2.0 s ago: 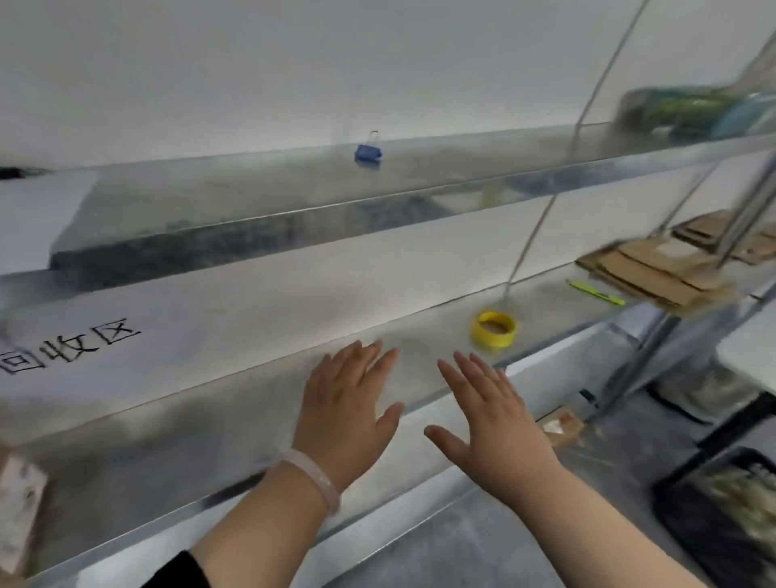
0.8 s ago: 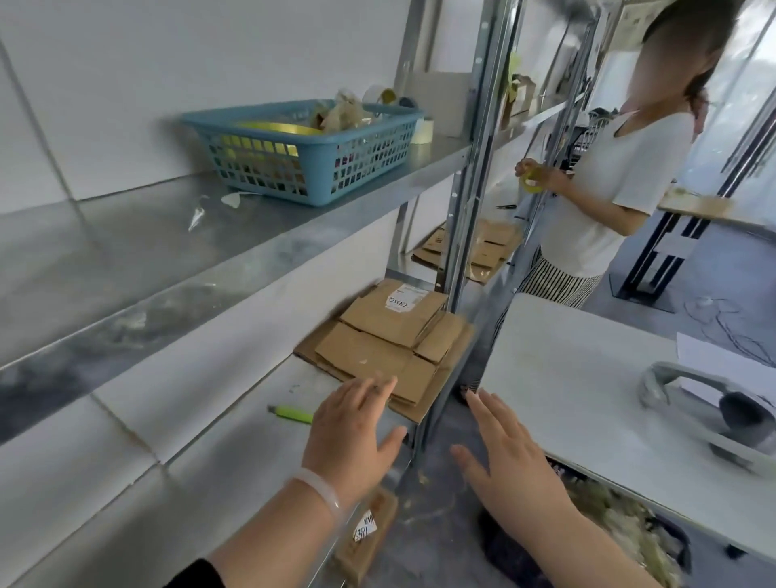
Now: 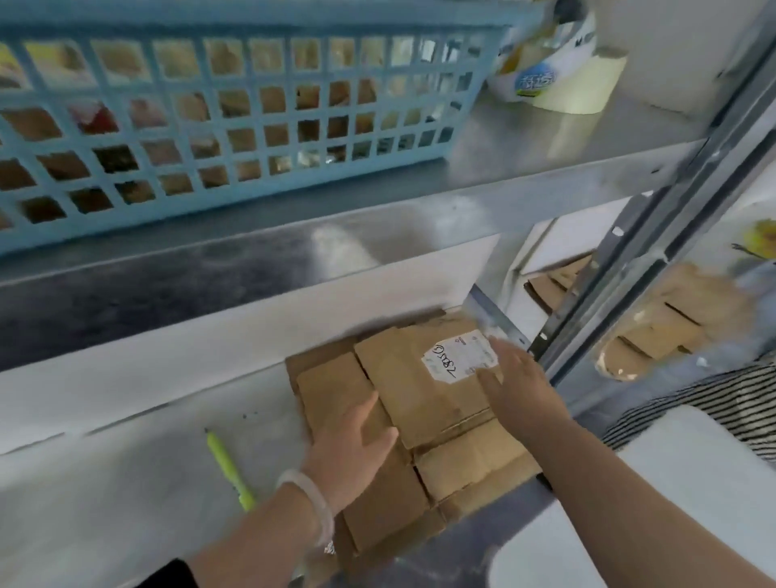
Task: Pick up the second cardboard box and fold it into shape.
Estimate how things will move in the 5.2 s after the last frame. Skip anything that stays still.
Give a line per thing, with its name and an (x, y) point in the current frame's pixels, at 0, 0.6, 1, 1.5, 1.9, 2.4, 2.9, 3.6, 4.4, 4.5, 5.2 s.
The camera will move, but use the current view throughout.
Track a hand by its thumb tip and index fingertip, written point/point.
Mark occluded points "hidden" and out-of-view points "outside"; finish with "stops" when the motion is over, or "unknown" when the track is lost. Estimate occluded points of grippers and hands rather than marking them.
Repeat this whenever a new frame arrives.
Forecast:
small cardboard box with white label: (427, 376) (426, 363) (280, 412) outside outside outside outside outside outside outside outside
left hand: (393, 424)/(378, 385) (373, 390)/(362, 365) (188, 432)/(161, 401) outside outside outside outside outside outside outside outside
right hand: (480, 367)/(492, 337) (486, 360)/(494, 340) (355, 407)/(352, 397) (51, 534)/(77, 478) outside/(30, 479) outside (13, 481)/(37, 402) outside outside/(3, 464) outside/(1, 479) (28, 529)/(11, 455)

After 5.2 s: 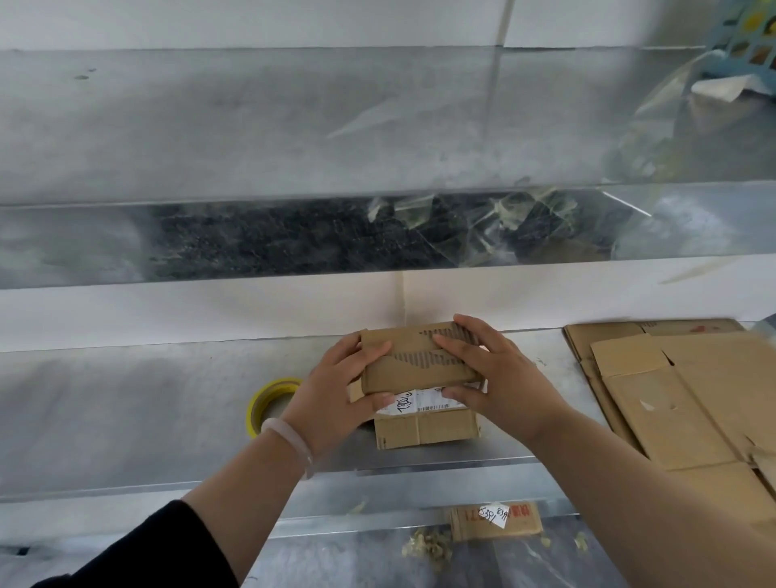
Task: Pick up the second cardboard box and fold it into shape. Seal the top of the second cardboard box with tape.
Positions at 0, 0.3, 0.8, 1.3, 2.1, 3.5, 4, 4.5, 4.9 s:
small cardboard box with white label: (421, 384) (404, 387) (420, 406) (411, 406) (422, 414) (441, 418) stops
yellow tape roll: (275, 407) (275, 407) (275, 407) (274, 419) (428, 351) (466, 364) (490, 366) (498, 360) (469, 361)
left hand: (392, 399)/(391, 346) (375, 404)/(372, 347) (394, 410)/(391, 359) (321, 447)/(307, 403) (420, 332)/(428, 328) (462, 344)/(443, 352) (484, 345)/(450, 352) (482, 335)/(451, 354) (443, 325)/(423, 349)
right hand: (443, 391)/(435, 334) (426, 391)/(422, 333) (446, 404)/(442, 350) (434, 406)/(431, 353) (437, 408)/(437, 352) (469, 347)/(469, 361) (513, 341)/(510, 344) (490, 352)/(508, 352) (484, 354)/(497, 357)

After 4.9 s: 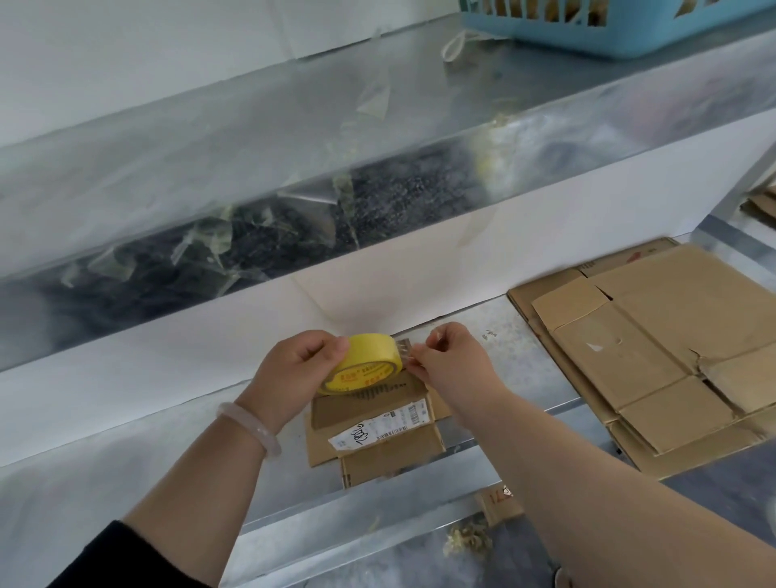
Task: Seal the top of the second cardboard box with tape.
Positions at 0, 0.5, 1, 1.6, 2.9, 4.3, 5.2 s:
small cardboard box with white label: (378, 424) (378, 424) (378, 424) (385, 415) (371, 420) (352, 413) (333, 416)
yellow tape roll: (360, 364) (350, 362) (362, 361) (369, 363) (369, 366) (270, 403) (293, 424)
left hand: (350, 331)/(343, 360) (360, 328)/(336, 355) (380, 336)/(350, 357) (385, 340)/(354, 361) (383, 334)/(358, 366) (283, 379)/(271, 401) (306, 392)/(296, 413)
right hand: (417, 345)/(428, 345) (434, 343)/(442, 342) (440, 350)/(449, 349) (413, 372)/(431, 371) (371, 413)/(378, 329) (376, 416)/(371, 346) (364, 404)/(353, 355)

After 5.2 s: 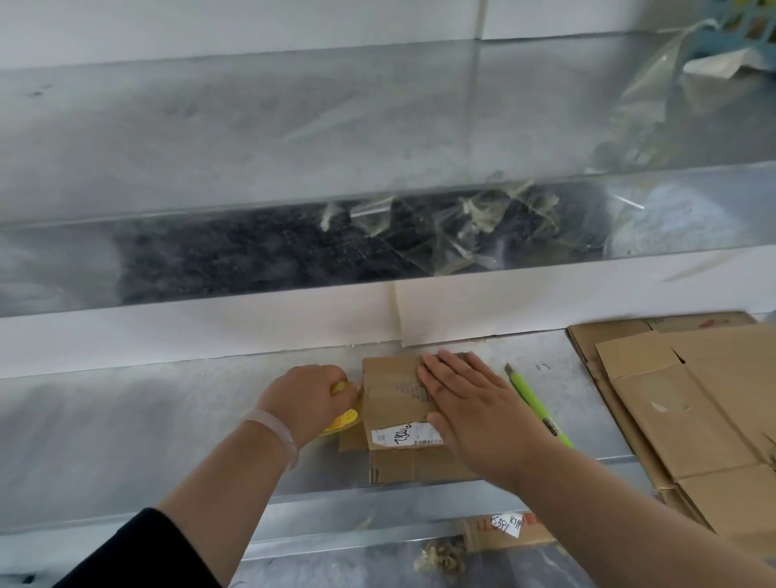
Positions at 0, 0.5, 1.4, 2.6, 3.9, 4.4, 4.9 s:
small cardboard box with white label: (415, 417) (437, 418) (434, 419) (433, 416) (439, 410) (451, 396) (451, 396)
yellow tape roll: (338, 409) (356, 428) (341, 447) (335, 462) (365, 494) (374, 495) (370, 498)
left hand: (358, 380)/(341, 398) (371, 400)/(358, 416) (367, 419)/(364, 397) (369, 425)/(358, 396) (378, 440)/(385, 437) (393, 428)/(396, 437) (388, 427)/(394, 430)
right hand: (427, 409)/(416, 355) (392, 436)/(379, 367) (393, 437)/(382, 374) (400, 438)/(384, 374) (408, 440)/(386, 376) (534, 392)/(546, 367) (545, 430)/(540, 406)

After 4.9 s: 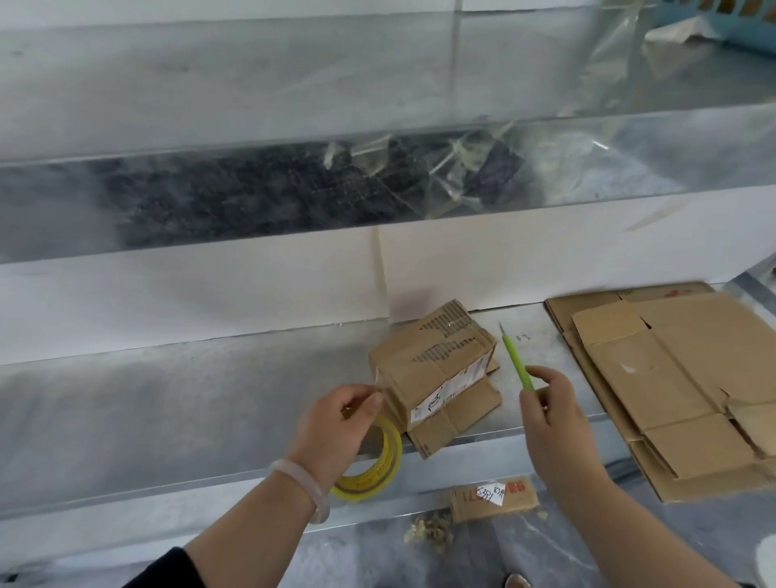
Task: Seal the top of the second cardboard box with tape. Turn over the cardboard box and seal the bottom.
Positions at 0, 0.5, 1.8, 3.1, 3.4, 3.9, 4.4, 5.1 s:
small cardboard box with white label: (434, 373) (434, 373) (434, 373) (434, 373) (444, 358) (430, 385) stops
yellow tape roll: (365, 458) (367, 455) (363, 445) (287, 392) (291, 401) stops
green utility knife: (519, 363) (377, 399) (380, 388) (536, 316) (548, 322) (577, 335) stops
left hand: (380, 394)/(385, 397) (377, 394)/(385, 406) (376, 385)/(382, 401) (329, 415)/(330, 418) (344, 421)/(337, 396) (389, 372)/(362, 356) (391, 356)/(372, 363) (378, 356)/(379, 358)
right hand: (526, 391)/(521, 370) (412, 434)/(386, 379) (427, 432)/(400, 370) (529, 353)/(519, 323) (476, 306)/(472, 282) (465, 339)/(459, 327) (455, 332)/(459, 338) (466, 327)/(449, 349)

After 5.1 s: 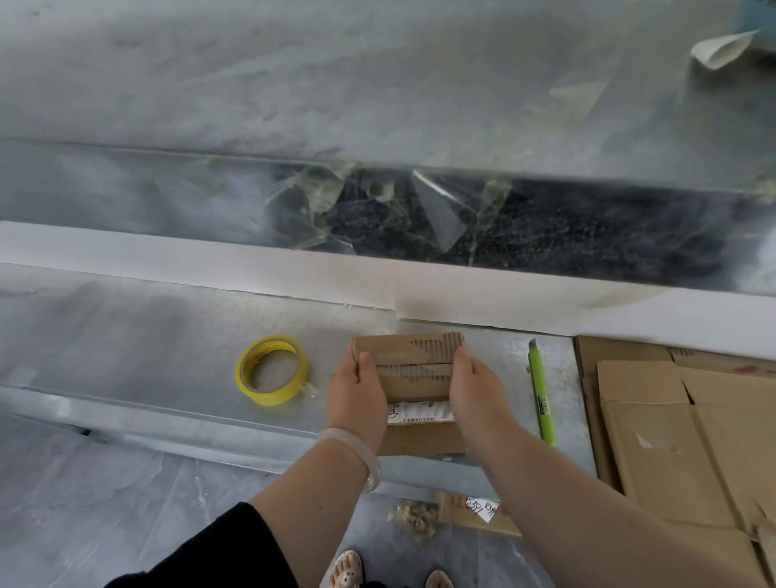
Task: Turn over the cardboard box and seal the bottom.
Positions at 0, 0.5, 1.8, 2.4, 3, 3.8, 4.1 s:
small cardboard box with white label: (412, 390) (412, 390) (418, 362) (413, 374) stops
yellow tape roll: (273, 370) (273, 370) (271, 374) (314, 351) (318, 349) (329, 380) (332, 366)
left hand: (362, 350)/(368, 351) (365, 346)/(379, 361) (264, 415)/(274, 401) (317, 382)/(321, 369) (343, 362)/(321, 356) (337, 374)/(351, 356) (359, 377)/(363, 346)
right hand: (463, 345)/(444, 361) (447, 344)/(442, 365) (398, 430)/(397, 356) (366, 360)/(365, 358) (423, 333)/(407, 353) (505, 382)/(492, 397) (515, 388)/(504, 400)

